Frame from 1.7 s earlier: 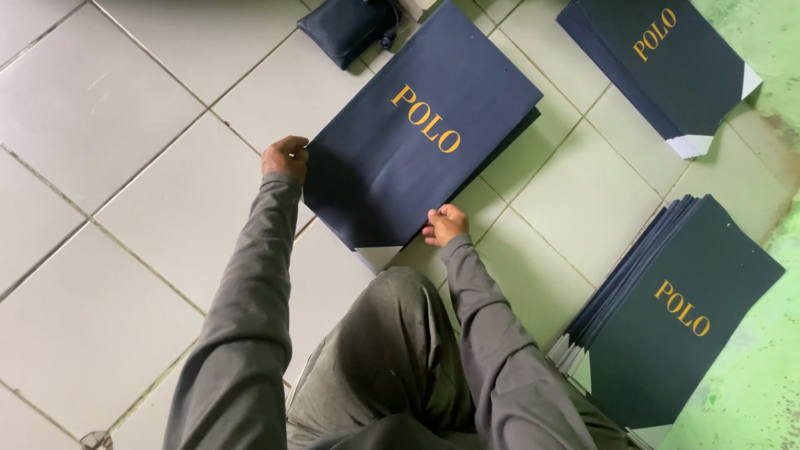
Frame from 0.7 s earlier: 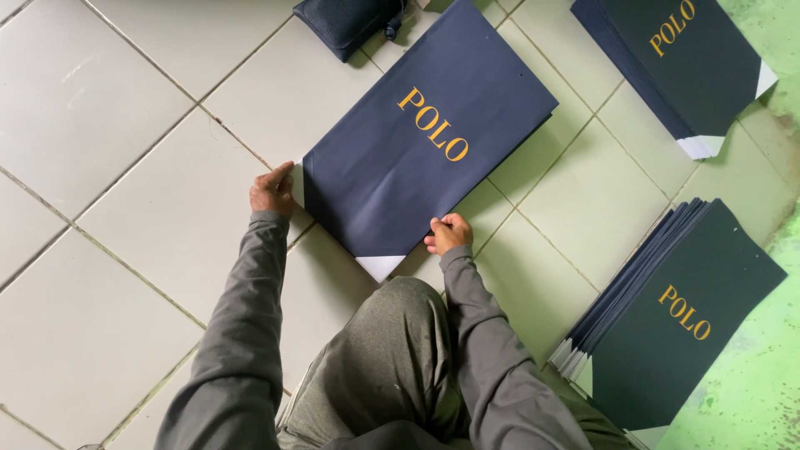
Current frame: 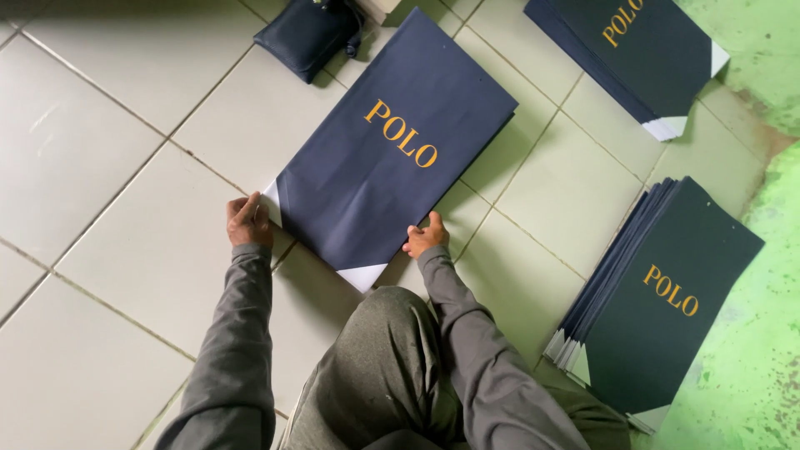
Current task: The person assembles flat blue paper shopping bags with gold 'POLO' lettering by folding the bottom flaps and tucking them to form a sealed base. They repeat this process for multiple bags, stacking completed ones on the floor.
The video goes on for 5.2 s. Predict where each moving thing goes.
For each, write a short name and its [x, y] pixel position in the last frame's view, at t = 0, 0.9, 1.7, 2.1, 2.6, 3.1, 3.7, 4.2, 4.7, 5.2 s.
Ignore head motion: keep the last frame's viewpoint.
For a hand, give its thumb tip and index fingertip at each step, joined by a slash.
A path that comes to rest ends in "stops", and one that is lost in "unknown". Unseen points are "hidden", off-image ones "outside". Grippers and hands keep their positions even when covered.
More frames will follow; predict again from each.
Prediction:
blue POLO paper bag: [390, 148] [385, 145] [395, 132] [399, 138] [401, 144] [398, 146] [393, 141] [398, 146] [394, 150] [387, 123]
left hand: [264, 206]/[260, 195] [278, 204]/[257, 182] [330, 205]/[308, 166] [395, 113]/[411, 84] [432, 77]/[431, 41] [416, 86]/[409, 41] [338, 213]/[289, 217] [321, 195]/[273, 186] [305, 182]/[287, 152] [382, 219]/[370, 188]
right hand: [413, 227]/[430, 215] [407, 225]/[436, 203] [449, 90]/[466, 67] [446, 96]/[462, 72] [450, 102]/[471, 77] [454, 106]/[479, 84] [460, 94]/[483, 73] [478, 102]/[517, 87] [374, 230]/[390, 228] [415, 276]/[407, 272]

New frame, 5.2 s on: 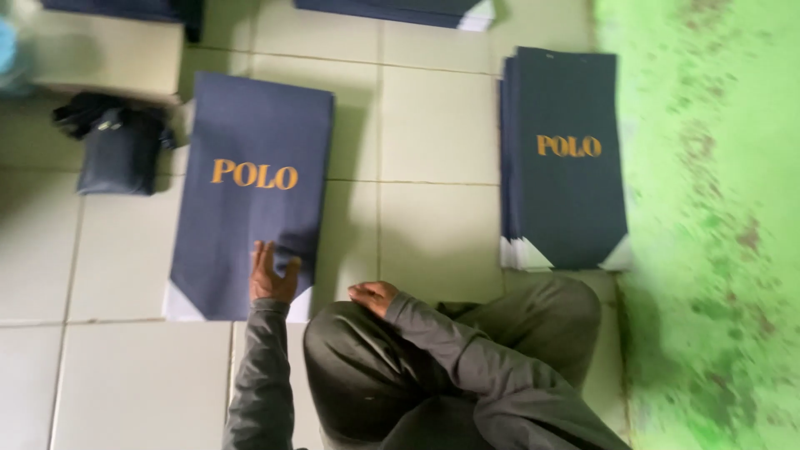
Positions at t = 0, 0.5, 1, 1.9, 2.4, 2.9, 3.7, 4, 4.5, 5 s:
blue POLO paper bag: [569, 160] [569, 160] [547, 172] [564, 169] [570, 168] [512, 217] [455, 212] [450, 240] [447, 298] [447, 291]
left hand: [298, 261]/[271, 243] [476, 240]/[468, 219] [508, 244]/[494, 239] [528, 244]/[509, 233] [526, 225]/[524, 224] [446, 286]/[450, 261] [393, 258]/[373, 242] [393, 290]/[369, 276] [403, 286]/[328, 288] [405, 343]/[340, 304]
right hand: [350, 292]/[349, 291] [588, 261]/[596, 251] [583, 271]/[597, 273] [590, 262]/[611, 263] [635, 283]/[628, 290] [566, 215]/[576, 199] [546, 256]/[551, 237] [555, 260]/[562, 236] [636, 316]/[601, 309] [552, 312]/[530, 285]

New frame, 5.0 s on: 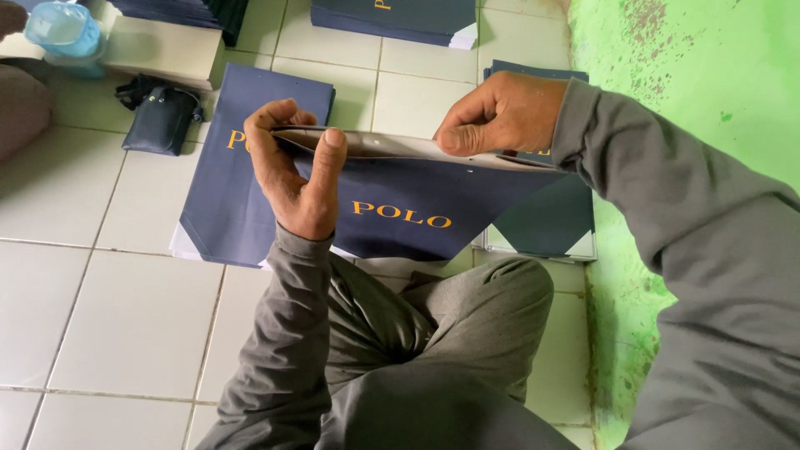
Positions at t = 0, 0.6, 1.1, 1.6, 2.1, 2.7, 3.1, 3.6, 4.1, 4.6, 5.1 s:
blue POLO paper bag: [402, 198] [407, 187] [418, 179] [436, 172] [418, 170] [417, 161] [408, 168] [418, 180] [434, 189] [438, 175] [425, 165]
left hand: [335, 136]/[296, 106] [379, 155]/[380, 143] [386, 177]/[397, 177] [385, 219]/[388, 222] [324, 224]/[342, 235] [325, 199]/[332, 209] [340, 211]/[347, 202] [347, 209]/[359, 202] [410, 249]/[370, 257] [434, 196]/[399, 176] [389, 163]/[373, 135]
right hand: [445, 148]/[443, 153] [443, 126]/[423, 116] [459, 120]/[437, 100] [490, 90]/[476, 64] [518, 72]/[506, 57] [513, 68]/[510, 46] [488, 98]/[500, 66] [438, 212]/[483, 221] [481, 240]/[500, 225] [530, 205]/[527, 223] [529, 174]/[559, 177]

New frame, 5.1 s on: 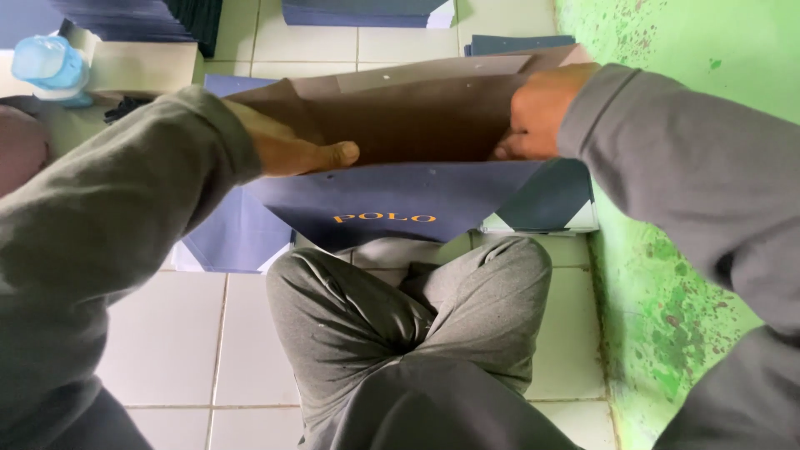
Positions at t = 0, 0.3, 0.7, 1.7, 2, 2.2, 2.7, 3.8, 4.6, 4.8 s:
left hand: [351, 156]/[335, 128] [347, 151]/[271, 166] [293, 207]/[291, 210] [277, 178]/[263, 183] [258, 197]/[274, 172] [255, 177]/[270, 164] [256, 146]/[270, 141] [297, 171]/[283, 127] [380, 220]/[365, 157] [368, 223]/[369, 145]
right hand: [504, 147]/[537, 146] [482, 113]/[500, 113] [479, 177]/[483, 154] [499, 130]/[515, 131] [504, 135]/[510, 125] [504, 136]/[499, 127] [520, 140]/[492, 131] [510, 146]/[476, 133] [464, 157]/[456, 157] [447, 163]/[449, 170]

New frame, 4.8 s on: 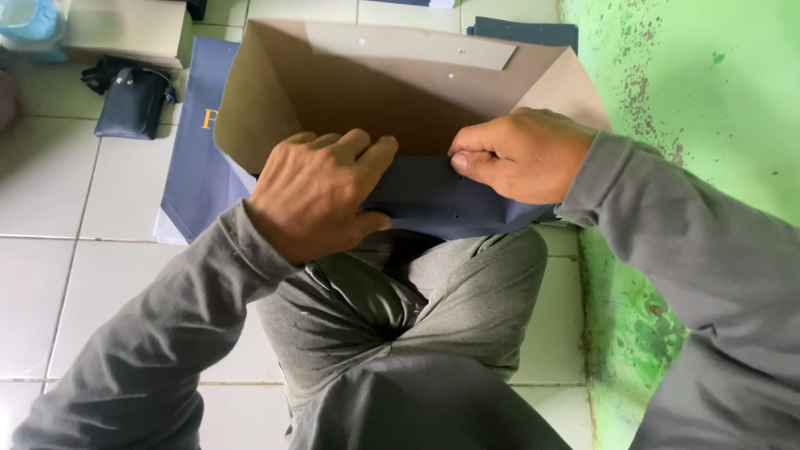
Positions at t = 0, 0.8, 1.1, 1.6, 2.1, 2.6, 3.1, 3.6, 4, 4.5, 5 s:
blue POLO paper bag: [406, 135] [405, 141] [414, 143] [406, 133] [401, 129] [413, 117] [418, 115] [423, 119] [406, 119] [381, 114] [370, 116]
left hand: [376, 218]/[386, 137] [382, 210]/[368, 146] [379, 208]/[362, 148] [388, 203]/[366, 118] [398, 195]/[388, 135] [390, 163]/[389, 159] [388, 166]/[389, 164] [374, 40]/[383, 11] [327, 36]/[338, 22] [281, 97]/[284, 115] [267, 75]/[294, 68]
right hand: [464, 163]/[463, 169] [516, 180]/[493, 168] [511, 183]/[497, 165] [479, 185]/[497, 113] [451, 189]/[458, 150] [448, 184]/[454, 167] [432, 181]/[431, 162] [449, 180]/[425, 173] [482, 155]/[457, 165] [489, 104]/[470, 96] [463, 210]/[434, 145]

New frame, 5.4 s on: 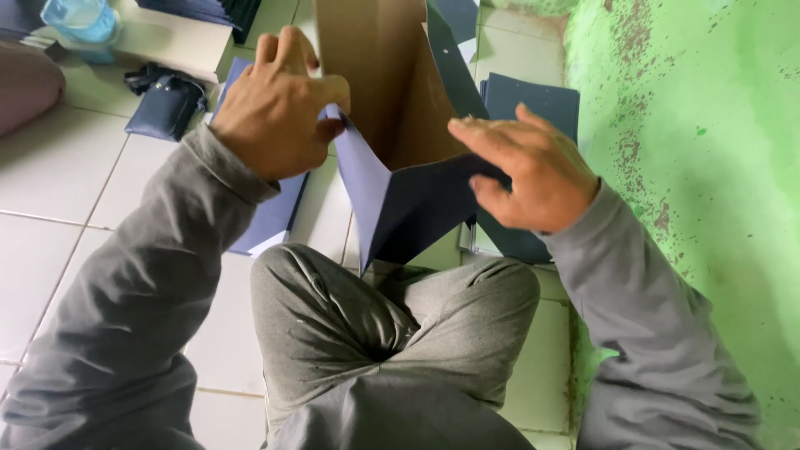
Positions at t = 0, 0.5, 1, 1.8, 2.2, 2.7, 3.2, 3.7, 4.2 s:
blue POLO paper bag: [400, 138] [387, 134] [360, 131] [396, 161] [397, 169] [389, 164] [390, 163] [386, 179] [394, 183]
left hand: [332, 122]/[343, 107] [377, 148]/[379, 132] [391, 125]/[378, 105] [320, 168]/[285, 172] [281, 171]/[282, 160] [287, 156]/[313, 160] [345, 166]/[321, 170] [308, 206]/[291, 207] [314, 211]/[329, 237]
right hand: [477, 177]/[456, 126] [472, 138]/[437, 105] [460, 116]/[448, 106] [530, 163]/[538, 163] [541, 171]/[535, 163] [524, 168]/[511, 161] [488, 169]/[506, 168] [491, 193]/[496, 188] [492, 212]/[499, 231]

